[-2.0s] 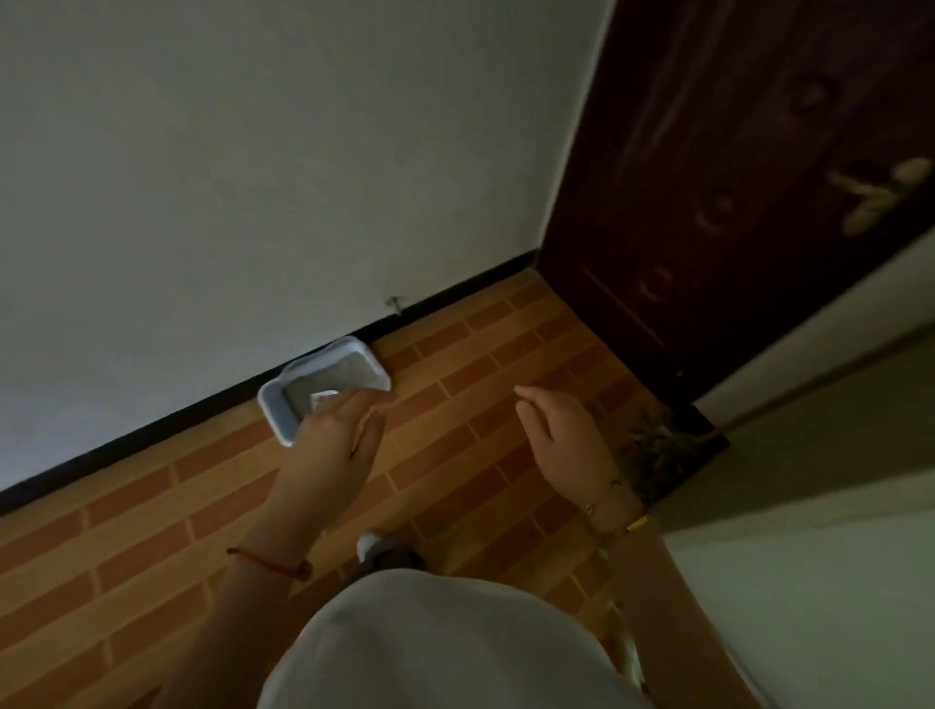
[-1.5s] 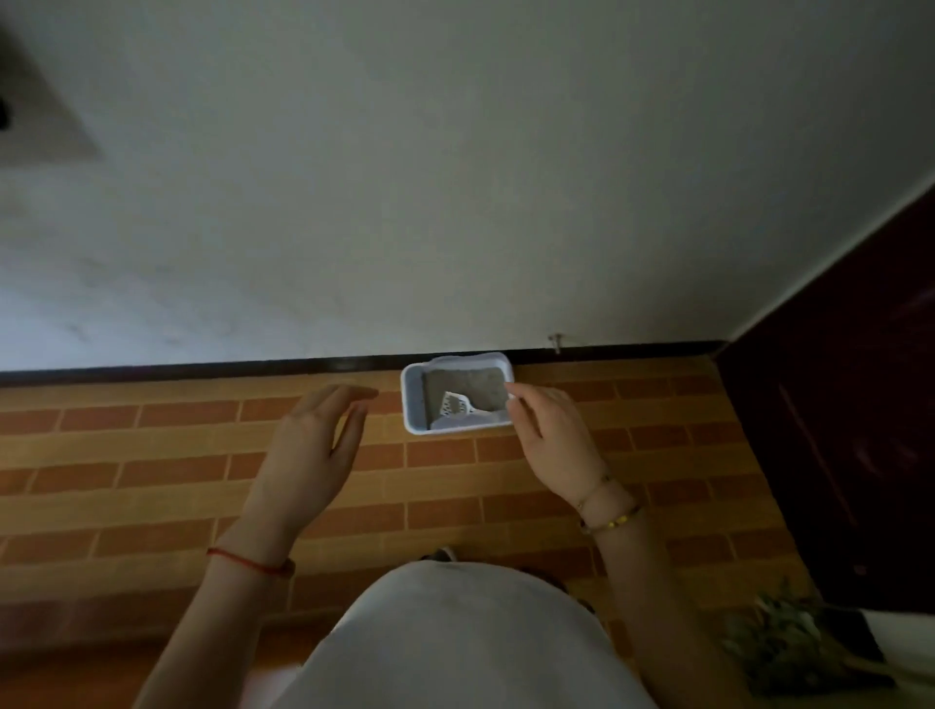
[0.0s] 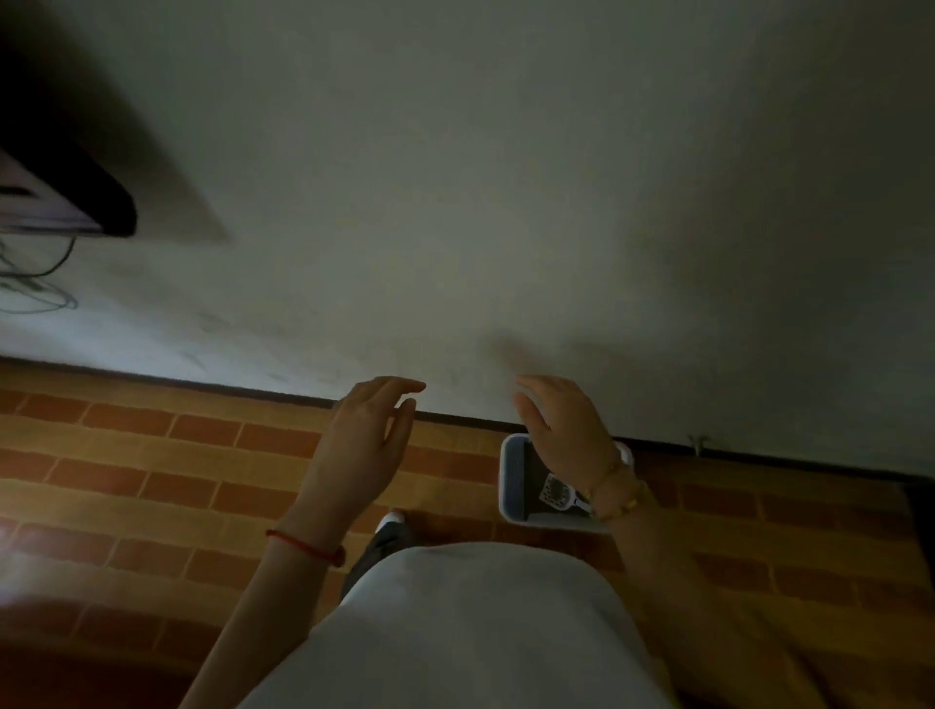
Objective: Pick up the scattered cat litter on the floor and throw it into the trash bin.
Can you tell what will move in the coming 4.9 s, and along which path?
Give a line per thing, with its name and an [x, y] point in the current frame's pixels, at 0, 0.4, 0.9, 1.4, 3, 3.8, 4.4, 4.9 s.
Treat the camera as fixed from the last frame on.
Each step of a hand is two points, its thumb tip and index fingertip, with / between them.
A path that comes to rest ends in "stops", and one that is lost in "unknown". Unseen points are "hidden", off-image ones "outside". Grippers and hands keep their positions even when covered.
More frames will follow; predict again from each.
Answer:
left hand: [409, 403]/[421, 387] [335, 382]/[356, 374] [389, 400]/[400, 398] [432, 417]/[439, 416] [431, 449]/[442, 449] stops
right hand: [515, 394]/[517, 381] [443, 418]/[459, 409] [478, 444]/[488, 443] [483, 446]/[483, 458] [448, 449]/[451, 451] [480, 433]/[484, 432] [467, 456]/[476, 463] unknown

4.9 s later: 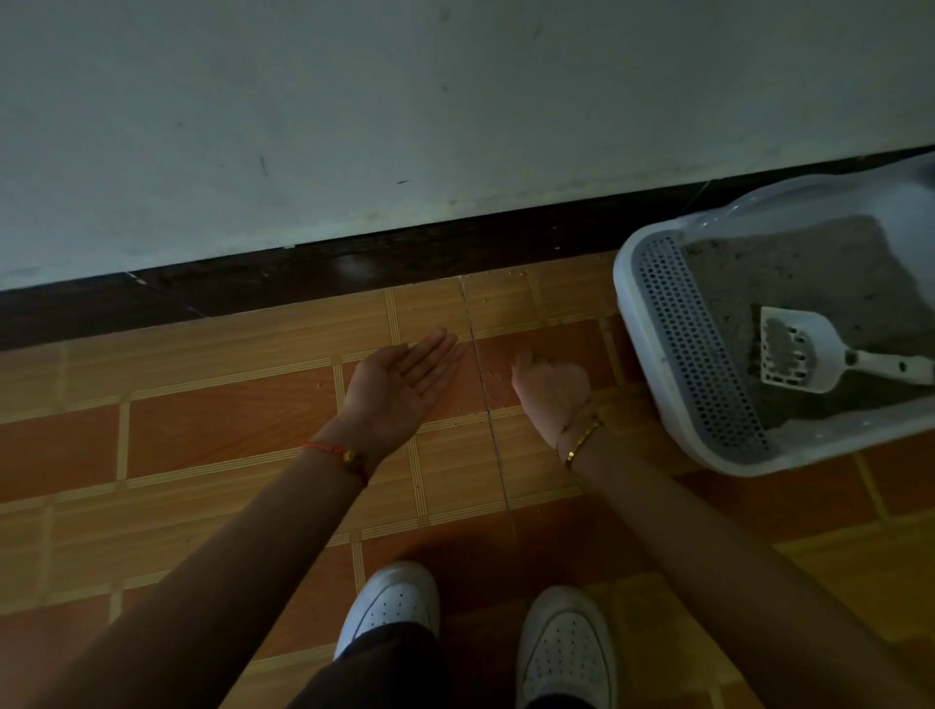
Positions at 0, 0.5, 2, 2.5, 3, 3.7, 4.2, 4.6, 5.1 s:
small bunch of grey cat litter granules: hidden hidden [487, 388] [494, 391] [489, 396] [493, 410] [477, 414] [467, 422] [490, 447]

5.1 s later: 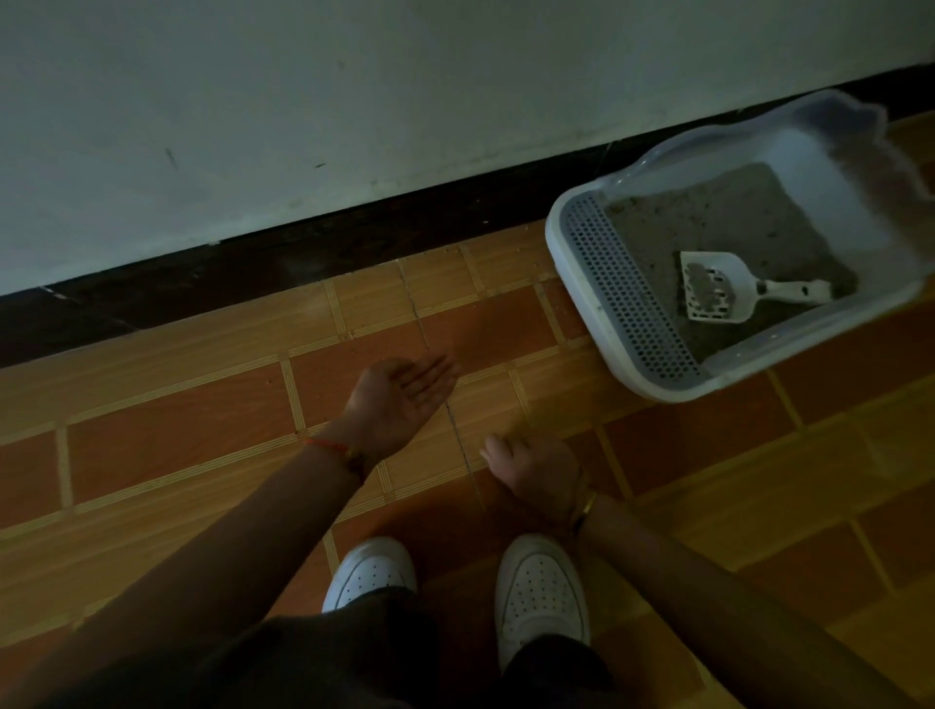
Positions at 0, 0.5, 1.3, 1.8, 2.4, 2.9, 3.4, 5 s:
small bunch of grey cat litter granules: [422, 389] [427, 393] hidden hidden [361, 407] [349, 411] [348, 413] hidden
right hand: [483, 436]/[495, 439] [520, 378]/[544, 385] unknown

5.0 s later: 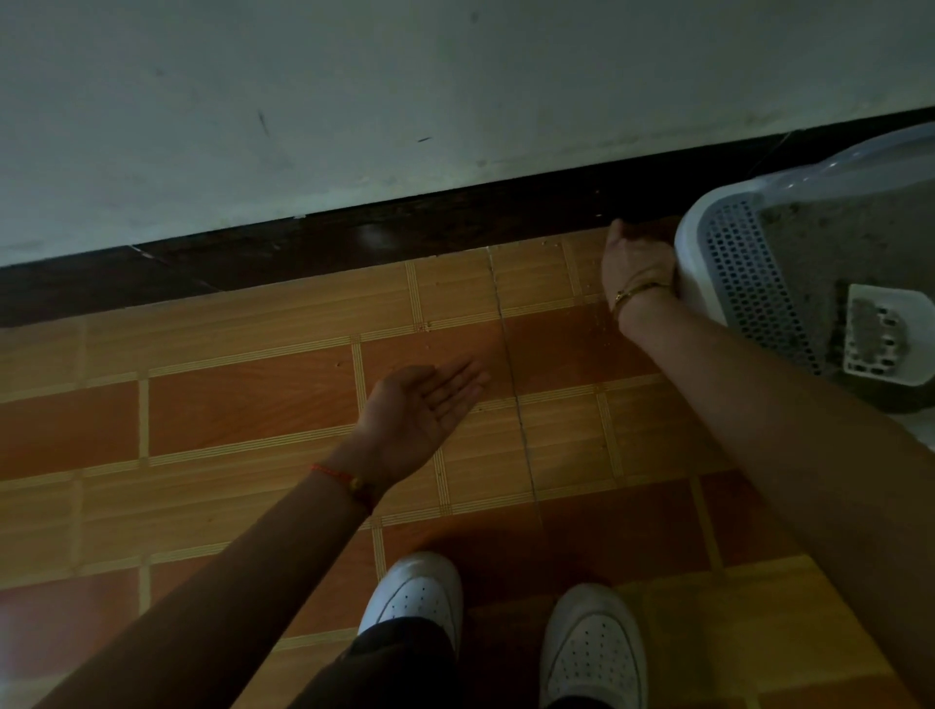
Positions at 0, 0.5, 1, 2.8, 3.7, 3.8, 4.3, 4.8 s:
small bunch of grey cat litter granules: hidden hidden [455, 395] [477, 399] [469, 397] [466, 397] [469, 378] [481, 344]

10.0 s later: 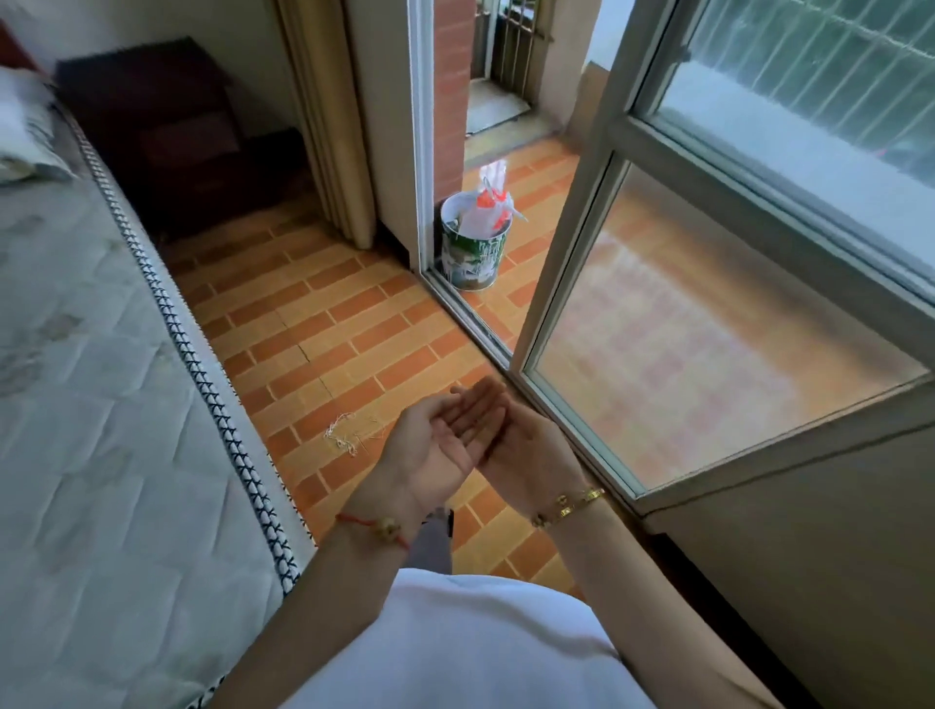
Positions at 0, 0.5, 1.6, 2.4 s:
small bunch of grey cat litter granules: [472, 420] [428, 190] [484, 82] hidden
left hand: [468, 400]/[498, 386] [426, 183]/[446, 166] [486, 73]/[495, 74] [479, 136]/[482, 142]
right hand: [491, 396]/[456, 392] [442, 178]/[421, 180] [492, 76]/[483, 72] [499, 142]/[497, 148]

